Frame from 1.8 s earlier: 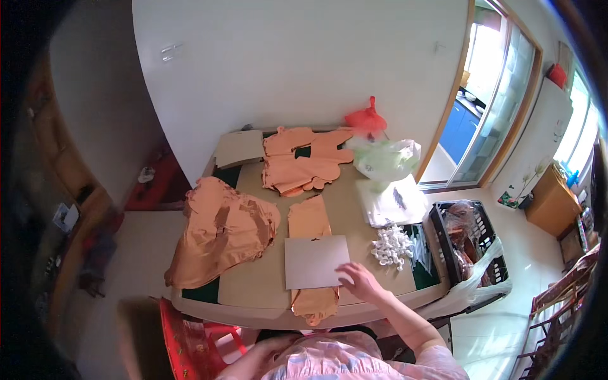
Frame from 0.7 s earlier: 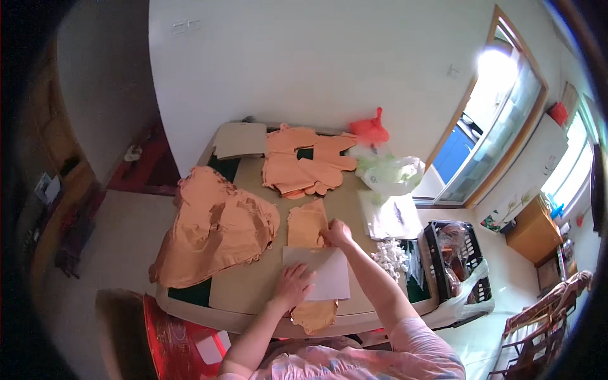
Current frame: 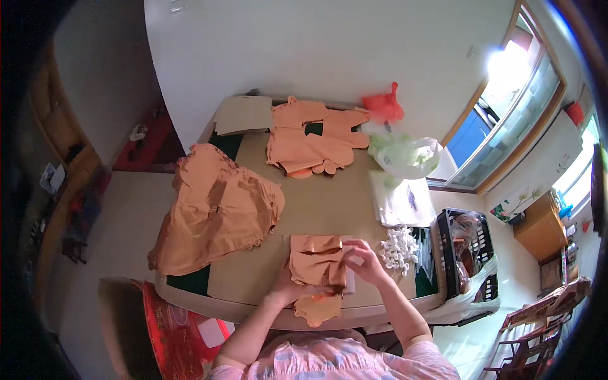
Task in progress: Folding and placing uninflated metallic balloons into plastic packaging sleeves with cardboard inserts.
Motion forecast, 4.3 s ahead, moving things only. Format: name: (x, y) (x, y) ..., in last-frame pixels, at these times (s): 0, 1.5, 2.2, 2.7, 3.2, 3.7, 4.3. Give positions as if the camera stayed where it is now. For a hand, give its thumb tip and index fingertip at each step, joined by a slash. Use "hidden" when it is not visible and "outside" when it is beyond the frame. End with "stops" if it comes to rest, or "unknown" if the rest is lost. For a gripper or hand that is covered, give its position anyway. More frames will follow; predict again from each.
rose-gold foil balloon: (317, 264) (321, 269) (321, 252) stops
gray cardboard insert: (350, 274) (347, 271) (348, 268) (348, 268) (348, 268) (349, 242) (352, 248)
left hand: (319, 279)/(314, 259) (303, 262)/(302, 243) (308, 242)/(305, 226) (316, 243)/(309, 222) (309, 253)/(300, 231) stops
right hand: (347, 263)/(345, 260) (336, 234)/(338, 230) (327, 238)/(328, 222) (327, 241)/(328, 224) (343, 284)/(338, 270) (357, 251)/(359, 245) (352, 240)/(356, 237)

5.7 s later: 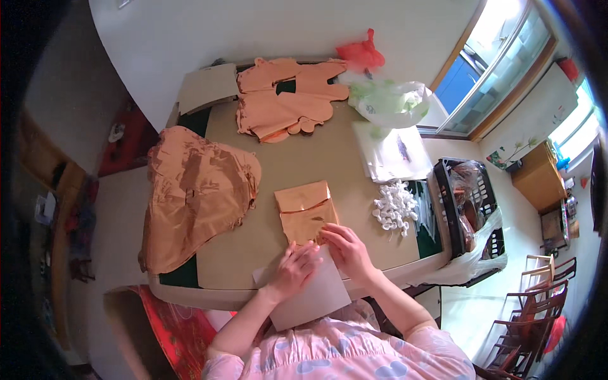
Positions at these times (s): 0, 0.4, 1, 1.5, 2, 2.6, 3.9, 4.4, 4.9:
gray cardboard insert: (306, 290) (299, 288) (299, 288) (299, 288) (299, 288) (299, 288) (321, 263) (309, 268) (311, 264)
left hand: (315, 271)/(320, 261) (298, 255)/(303, 246) (298, 226)/(299, 224) (296, 231)/(294, 228) (288, 239)/(294, 226) (291, 240)/(303, 229) (298, 242)/(299, 226) (279, 208)/(278, 202) (281, 190)/(274, 179)
right hand: (334, 243)/(330, 230) (327, 236)/(322, 227) (327, 241)/(316, 226) (327, 245)/(311, 234) (325, 245)/(310, 232) (322, 245)/(309, 230) (350, 242)/(354, 231) (309, 261)/(302, 243) (310, 262)/(303, 244)

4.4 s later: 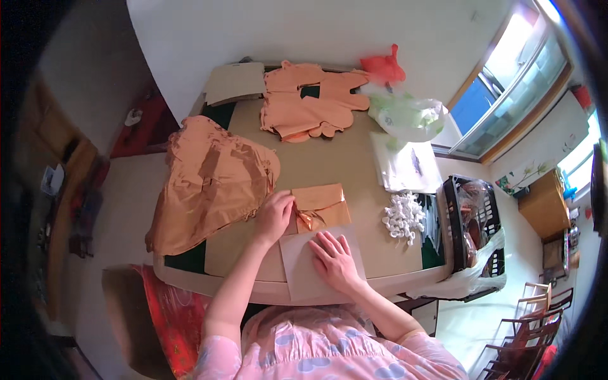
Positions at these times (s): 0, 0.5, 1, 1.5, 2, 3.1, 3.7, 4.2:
rose-gold foil balloon: (321, 208) (323, 209) (322, 209) (322, 206) (317, 201) (326, 243) (321, 247) (316, 250)
gray cardboard insert: (318, 265) (321, 261) (321, 261) (321, 261) (321, 261) (320, 274) (316, 280) (316, 280)
left hand: (293, 206)/(293, 200) (297, 189)/(291, 178) (297, 209)/(299, 202) (310, 219)/(310, 217) (305, 211)/(304, 206) (302, 242)/(304, 237) (297, 240)/(303, 232) (289, 249)/(289, 231)
right hand: (316, 260)/(312, 242) (317, 261)/(313, 243) (316, 262)/(313, 244) (315, 261)/(311, 241) (327, 256)/(326, 238) (328, 260)/(325, 244) (324, 234)/(322, 219) (320, 246)/(319, 225)

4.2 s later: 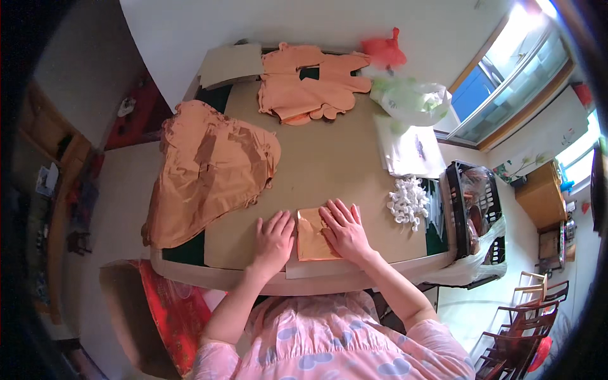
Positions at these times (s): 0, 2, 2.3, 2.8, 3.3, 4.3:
left hand: (293, 234)/(293, 215) (298, 229)/(296, 224) (287, 224)/(289, 213) (292, 227)/(293, 214) (302, 232)/(293, 225) (317, 237)/(307, 209)

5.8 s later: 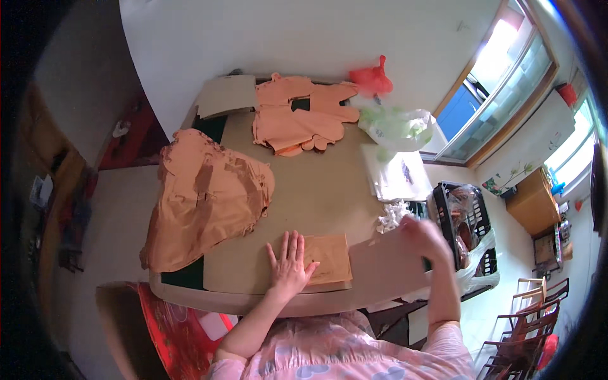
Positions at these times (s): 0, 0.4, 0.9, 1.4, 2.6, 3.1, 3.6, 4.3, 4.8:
rose-gold foil balloon: (325, 259) (330, 258) (323, 255) (317, 249) stops
gray cardboard insert: (387, 266) (361, 192) (353, 260) (295, 225) stops
left hand: (322, 264)/(305, 234) (316, 264)/(301, 234) (313, 260)/(297, 232) (286, 247)/(279, 224) (309, 257)/(295, 227) (288, 246)/(287, 240) (292, 249)/(290, 250) (297, 254)/(292, 255) (297, 255)/(289, 256)
right hand: (412, 232)/(408, 228) (397, 178)/(393, 174) (343, 224)/(339, 218) (327, 244)/(325, 226) stops

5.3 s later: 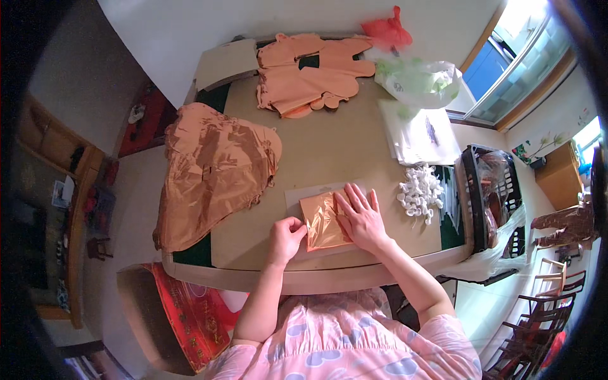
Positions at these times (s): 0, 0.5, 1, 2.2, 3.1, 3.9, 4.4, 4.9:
left hand: (305, 226)/(302, 229) (305, 222)/(301, 223) (306, 219)/(306, 221) (309, 227)/(308, 217) (310, 231)/(307, 225) (308, 236)/(305, 226) (304, 239)/(301, 223) (301, 243)/(302, 234)

